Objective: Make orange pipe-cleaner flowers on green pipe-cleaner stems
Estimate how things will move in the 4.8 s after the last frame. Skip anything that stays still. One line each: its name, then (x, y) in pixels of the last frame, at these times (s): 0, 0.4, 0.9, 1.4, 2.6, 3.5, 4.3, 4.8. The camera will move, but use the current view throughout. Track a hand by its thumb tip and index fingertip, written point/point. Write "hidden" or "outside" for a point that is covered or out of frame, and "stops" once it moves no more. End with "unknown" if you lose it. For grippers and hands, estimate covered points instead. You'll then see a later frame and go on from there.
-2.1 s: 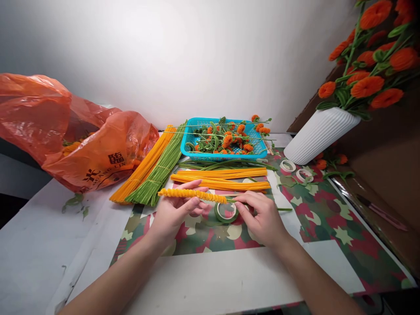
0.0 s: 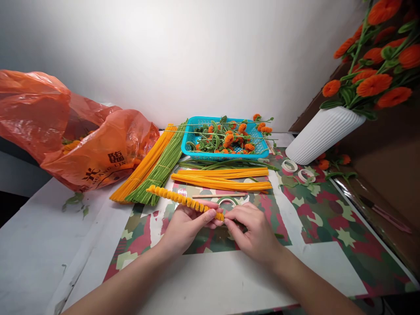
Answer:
green pipe-cleaner stem with orange coils: (202, 208) (196, 199) (196, 206) (198, 199) (215, 198) (217, 201) stops
left hand: (220, 211)/(218, 208) (209, 200)/(207, 194) (219, 211)/(215, 207) (166, 179)/(187, 178) (200, 159)/(208, 173) (202, 163)/(210, 175) (199, 158)/(206, 171) (201, 161)/(208, 174)
right hand: (227, 218)/(224, 227) (231, 213)/(228, 220) (228, 218)/(224, 226) (231, 214)/(227, 222) (219, 227)/(227, 244) (223, 223)/(233, 242) (222, 219)/(224, 235) (222, 219)/(224, 236)

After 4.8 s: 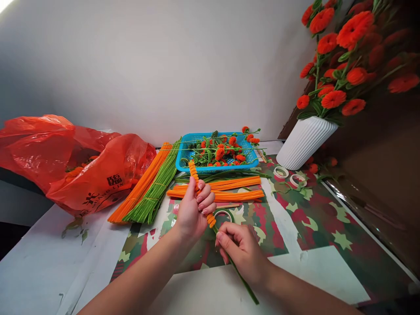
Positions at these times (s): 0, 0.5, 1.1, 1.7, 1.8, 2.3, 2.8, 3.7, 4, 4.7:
green pipe-cleaner stem with orange coils: (209, 215) (208, 217) (214, 221) (209, 223) (209, 222) (210, 217) (209, 219) (213, 223) (208, 200) (229, 242)
left hand: (193, 176)/(199, 189) (193, 178)/(201, 191) (199, 181)/(206, 196) (200, 190)/(195, 200) (203, 187)/(198, 195) (200, 176)/(206, 186) (200, 178)/(204, 190) (210, 181)/(211, 197) (193, 176)/(201, 180) (216, 240)/(221, 246)
right hand: (216, 232)/(219, 249) (215, 233)/(218, 249) (219, 226)/(221, 242) (212, 264)/(222, 277) (215, 255)/(222, 275) (220, 234)/(224, 263) (220, 232)/(225, 260) (217, 236)/(214, 266) (242, 202)/(230, 203) (244, 208)/(236, 202)

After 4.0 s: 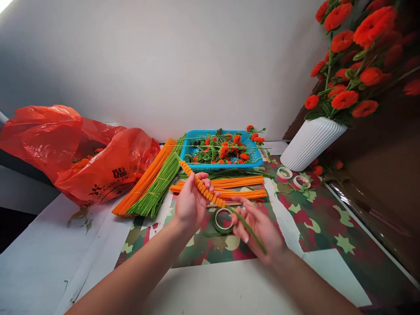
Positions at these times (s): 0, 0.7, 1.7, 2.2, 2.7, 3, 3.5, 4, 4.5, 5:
green pipe-cleaner stem with orange coils: (211, 197) (231, 239) (214, 225) (212, 226) (214, 233) (211, 230) (211, 233) (213, 220) (212, 227) (213, 228)
left hand: (197, 172)/(205, 177) (218, 236)/(223, 242) (211, 217)/(220, 210) (209, 213)/(216, 203) (214, 219)/(223, 213) (212, 214)/(215, 202) (213, 216)/(217, 210) (209, 209)/(208, 197) (210, 212)/(209, 208) (210, 214)/(212, 210)
right hand: (245, 201)/(233, 201) (247, 206)/(239, 200) (248, 203)/(235, 198) (246, 207)/(231, 202) (243, 209)/(226, 204) (240, 209)/(227, 197) (237, 210)/(231, 211) (237, 206)/(237, 207) (240, 210)/(238, 212) (239, 211)/(237, 214)

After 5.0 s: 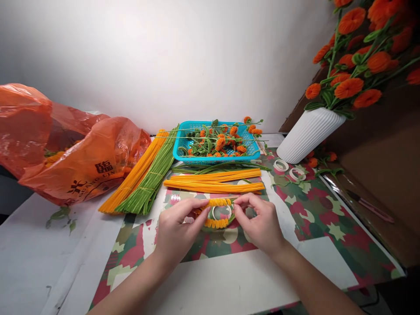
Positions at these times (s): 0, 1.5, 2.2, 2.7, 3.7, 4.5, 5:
green pipe-cleaner stem with orange coils: (210, 223) (211, 226) (211, 220) (210, 214) (208, 232) (212, 211) (209, 213)
left hand: (207, 208)/(209, 205) (208, 209)/(214, 204) (208, 207)/(208, 196) (206, 206)/(208, 199) (213, 210)/(217, 208) (215, 208)/(210, 194) (206, 203)/(206, 198)
right hand: (237, 205)/(235, 208) (236, 206)/(233, 209) (235, 200)/(237, 200) (237, 200)/(234, 198) (233, 206)/(227, 208) (240, 196)/(238, 195) (239, 199)/(234, 196)

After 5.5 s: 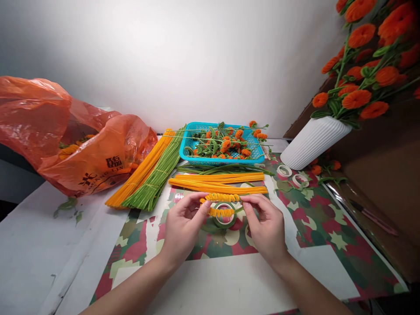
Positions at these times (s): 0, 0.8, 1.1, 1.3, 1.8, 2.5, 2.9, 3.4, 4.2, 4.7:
green pipe-cleaner stem with orange coils: (213, 212) (212, 215) (214, 214) (214, 216) (213, 214) (214, 217) (214, 216) (216, 221) stops
left hand: (212, 201)/(209, 197) (210, 202)/(207, 199) (213, 205)/(212, 200) (214, 206)/(214, 201) (211, 204)/(211, 199) (213, 206)/(214, 201) (212, 206)/(211, 202) (214, 211)/(214, 211) (215, 210)/(217, 202) (214, 210)/(218, 206)

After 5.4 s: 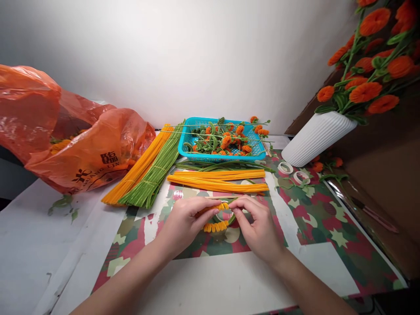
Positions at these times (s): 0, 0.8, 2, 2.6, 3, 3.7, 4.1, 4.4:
green pipe-cleaner stem with orange coils: (211, 227) (214, 214) (215, 217) (216, 223) (215, 223) (217, 217) stops
left hand: (216, 209)/(225, 206) (213, 203)/(214, 196) (210, 204)/(210, 204) (214, 211)/(214, 213) (213, 210)/(219, 211) (217, 208)/(219, 200) (213, 207)/(216, 204) (214, 209)/(218, 205)
right hand: (236, 207)/(230, 212) (244, 199)/(239, 202) (246, 200)/(241, 201) (245, 201)/(239, 203) (242, 201)/(236, 204) (246, 199)/(240, 200) (247, 199)/(240, 201) (247, 201)/(239, 204)

